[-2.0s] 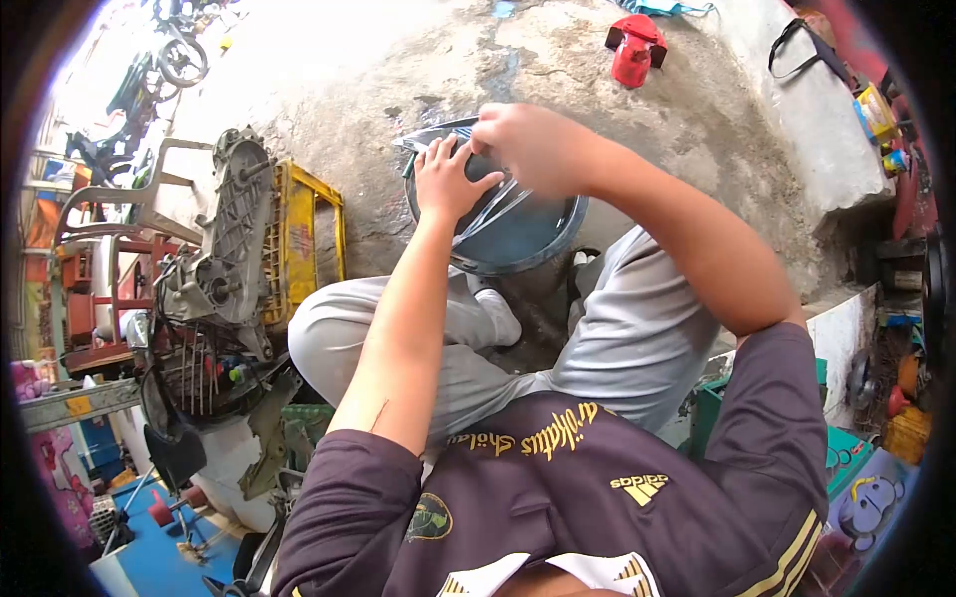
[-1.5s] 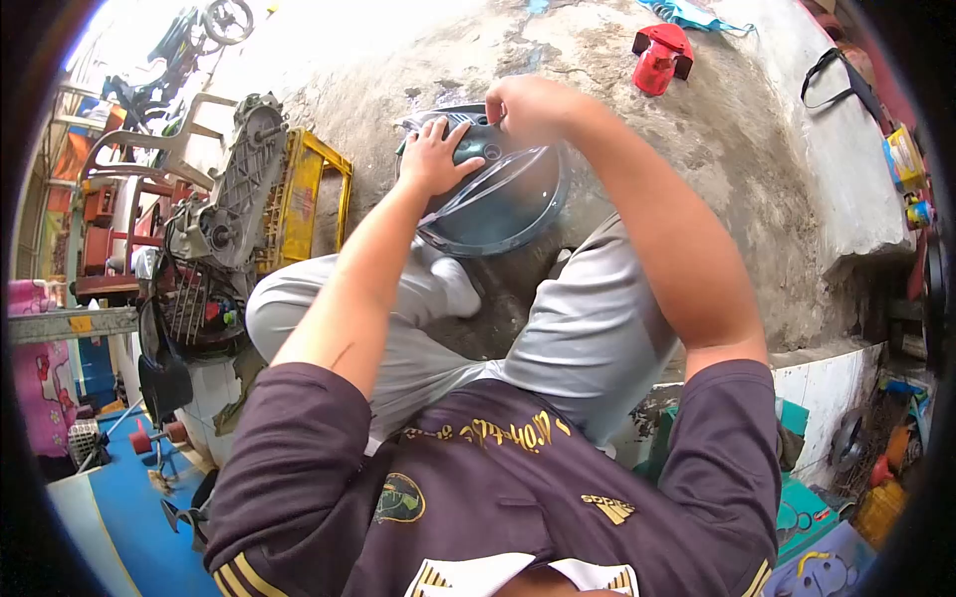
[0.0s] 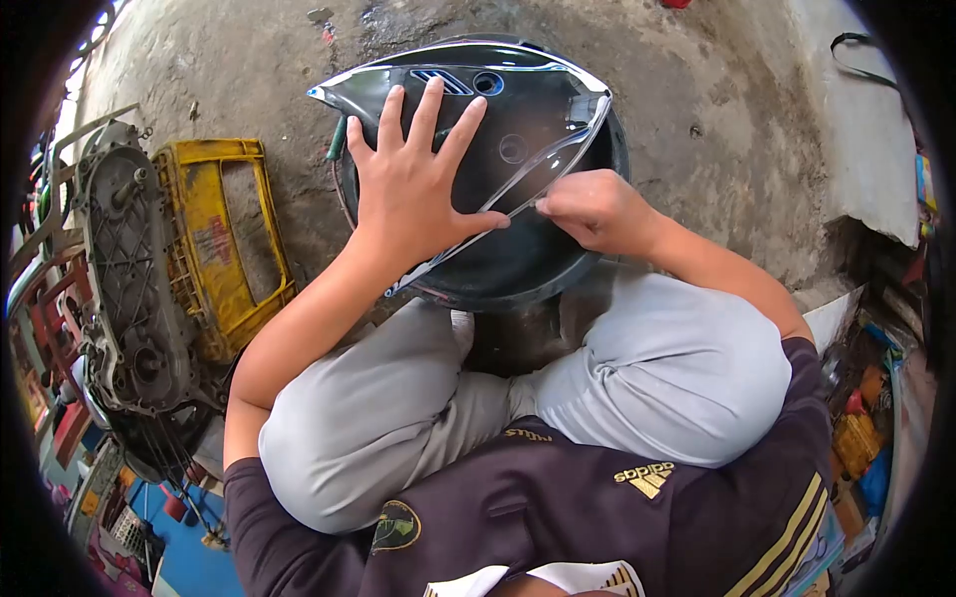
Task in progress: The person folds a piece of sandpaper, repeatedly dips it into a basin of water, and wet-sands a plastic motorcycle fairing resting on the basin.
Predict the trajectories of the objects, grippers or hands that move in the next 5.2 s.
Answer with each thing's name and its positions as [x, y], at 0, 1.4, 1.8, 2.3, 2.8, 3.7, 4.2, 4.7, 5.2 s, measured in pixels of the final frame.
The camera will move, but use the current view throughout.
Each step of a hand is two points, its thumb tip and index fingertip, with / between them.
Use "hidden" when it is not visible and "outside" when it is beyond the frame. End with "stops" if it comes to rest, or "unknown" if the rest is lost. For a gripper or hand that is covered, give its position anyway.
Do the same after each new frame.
small folded piece of sandpaper: [533, 204] [530, 207] [529, 208] [535, 203] [535, 202] [717, 221] [565, 173] [562, 184] [563, 169]
left hand: [494, 215]/[486, 101] [500, 216]/[492, 102] [501, 217]/[494, 102] [500, 218]/[490, 101] [501, 219]/[492, 103] [487, 185]/[528, 47] [490, 224]/[542, 100] [478, 226]/[546, 99] [480, 228]/[547, 100]
right hand: [548, 214]/[549, 208] [554, 214]/[556, 206] [551, 215]/[553, 208] [561, 208]/[561, 202] [564, 196]/[564, 192] [707, 249]/[714, 222] [578, 181]/[581, 170] [568, 188]/[569, 178] [569, 181]/[565, 171]

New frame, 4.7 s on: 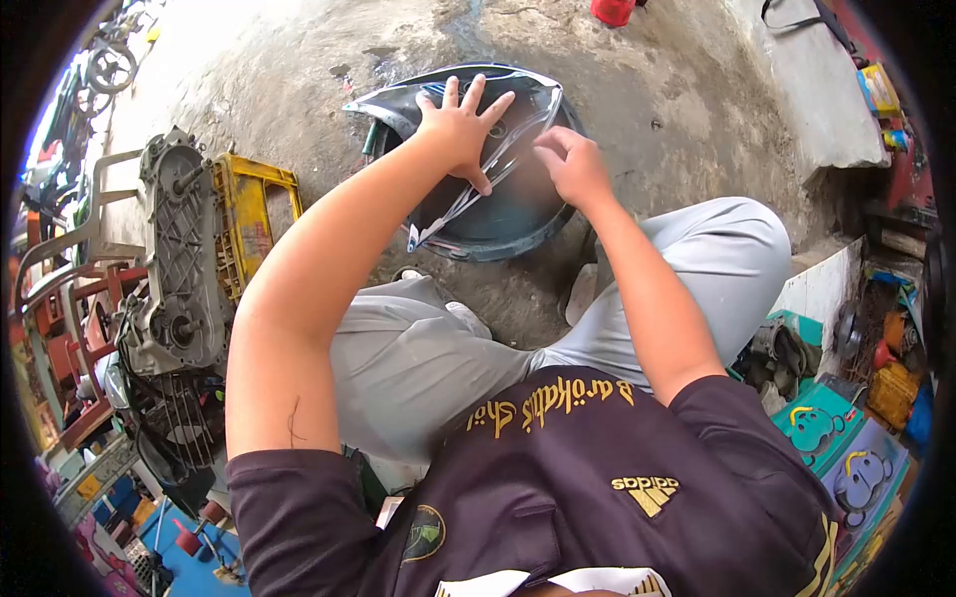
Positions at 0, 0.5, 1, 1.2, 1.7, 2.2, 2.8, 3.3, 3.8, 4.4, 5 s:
left hand: [478, 191]/[512, 93] [480, 192]/[512, 94] [503, 181]/[516, 92] [506, 180]/[518, 90] [504, 178]/[516, 94] [505, 177]/[516, 95] [503, 177]/[513, 96] [486, 190]/[515, 95] stops
right hand: [538, 149]/[538, 144] [539, 147]/[536, 143] [539, 149]/[538, 144] [540, 149]/[539, 144] [537, 149]/[536, 145] [536, 150]/[536, 146] [531, 152]/[529, 148] [524, 159]/[522, 155] [522, 165]/[522, 158] [529, 165]/[521, 159] [521, 164]/[523, 159]

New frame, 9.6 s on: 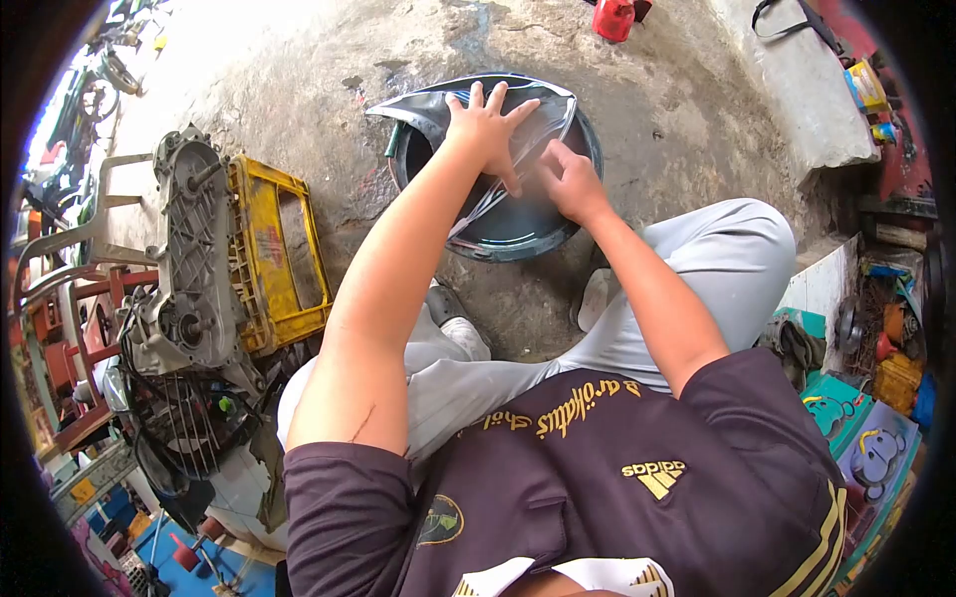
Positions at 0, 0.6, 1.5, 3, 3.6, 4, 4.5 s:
small folded piece of sandpaper: [539, 161] [543, 158] [641, 95] [533, 132] [513, 114] [512, 107] [513, 128]
left hand: [507, 192]/[537, 100] [507, 190]/[537, 99] [505, 153]/[502, 59] [536, 156]/[504, 131] [497, 124]/[485, 101] [489, 123]/[480, 96] [489, 136]/[492, 122]
right hand: [540, 166]/[546, 165] [540, 161]/[550, 160] [648, 102]/[641, 80] [557, 145]/[551, 131] [554, 126]/[538, 109] [550, 122]/[538, 114] [532, 143]/[519, 130]

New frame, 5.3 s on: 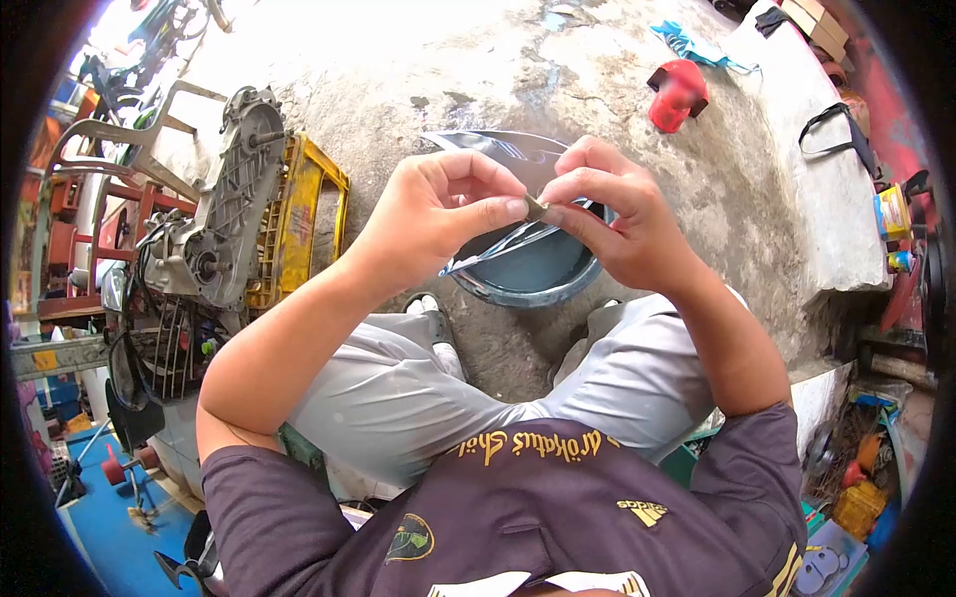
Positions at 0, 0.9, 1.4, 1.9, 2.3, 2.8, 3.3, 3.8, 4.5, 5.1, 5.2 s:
small folded piece of sandpaper: [535, 209] [535, 197] [542, 202] [545, 195] [536, 193] [539, 195] [541, 191] [545, 177] [572, 161] stops
left hand: [517, 210]/[520, 197] [517, 199]/[524, 187] [523, 204]/[533, 194] [526, 204]/[535, 192] [517, 206]/[517, 193] [520, 202]/[515, 176] [523, 205]/[514, 201] [524, 190]/[518, 181] [540, 209]/[552, 165] [543, 212]/[564, 172] [540, 210]/[562, 174]
right hand: [549, 217]/[547, 203] [543, 210]/[555, 197] [557, 214]/[560, 199] [559, 210]/[563, 197] [550, 218]/[543, 195] [552, 218]/[547, 196] [554, 204]/[543, 186] [554, 199]/[553, 178] [590, 168]/[597, 149] [593, 178]/[586, 155] [590, 177]/[580, 157]

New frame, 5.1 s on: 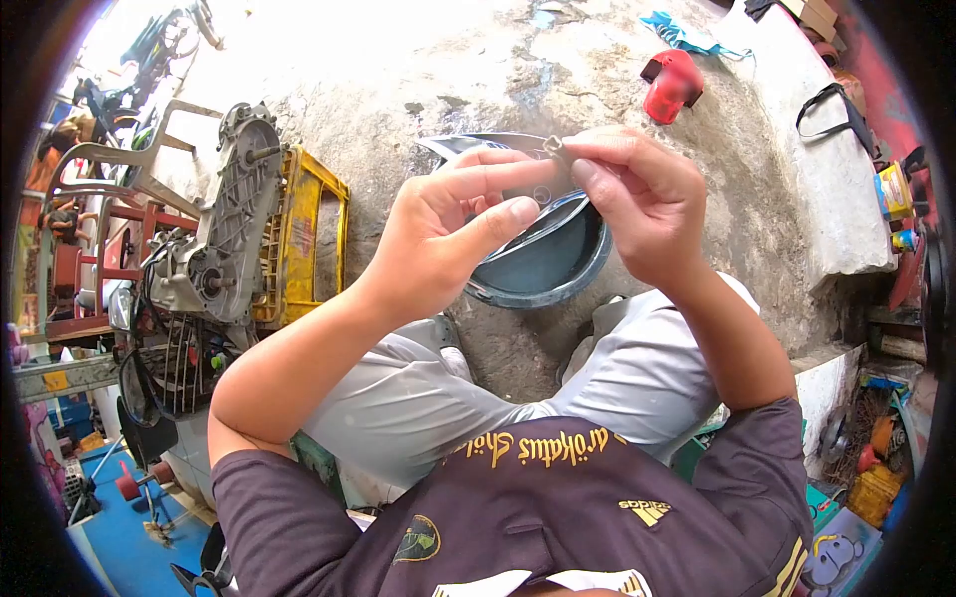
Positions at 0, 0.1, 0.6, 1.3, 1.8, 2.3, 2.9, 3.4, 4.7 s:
small folded piece of sandpaper: [556, 158] [556, 162] [552, 172] [547, 193] [543, 192] [542, 184] [535, 191] [537, 197] [552, 217]
left hand: [529, 214]/[550, 172] [527, 213]/[548, 174] [517, 194]/[516, 153] [521, 202]/[523, 186] [521, 199]/[517, 192] [523, 199]/[524, 184] [534, 210]/[527, 183] [528, 218]/[528, 194] [522, 232]/[520, 219]
right hand: [580, 176]/[570, 153] [577, 175]/[566, 156] [572, 159]/[553, 163] [562, 177]/[538, 190] [557, 191]/[540, 185] [557, 193]/[544, 179] [549, 201]/[543, 186] [552, 196]/[538, 189] [567, 237]/[566, 233]

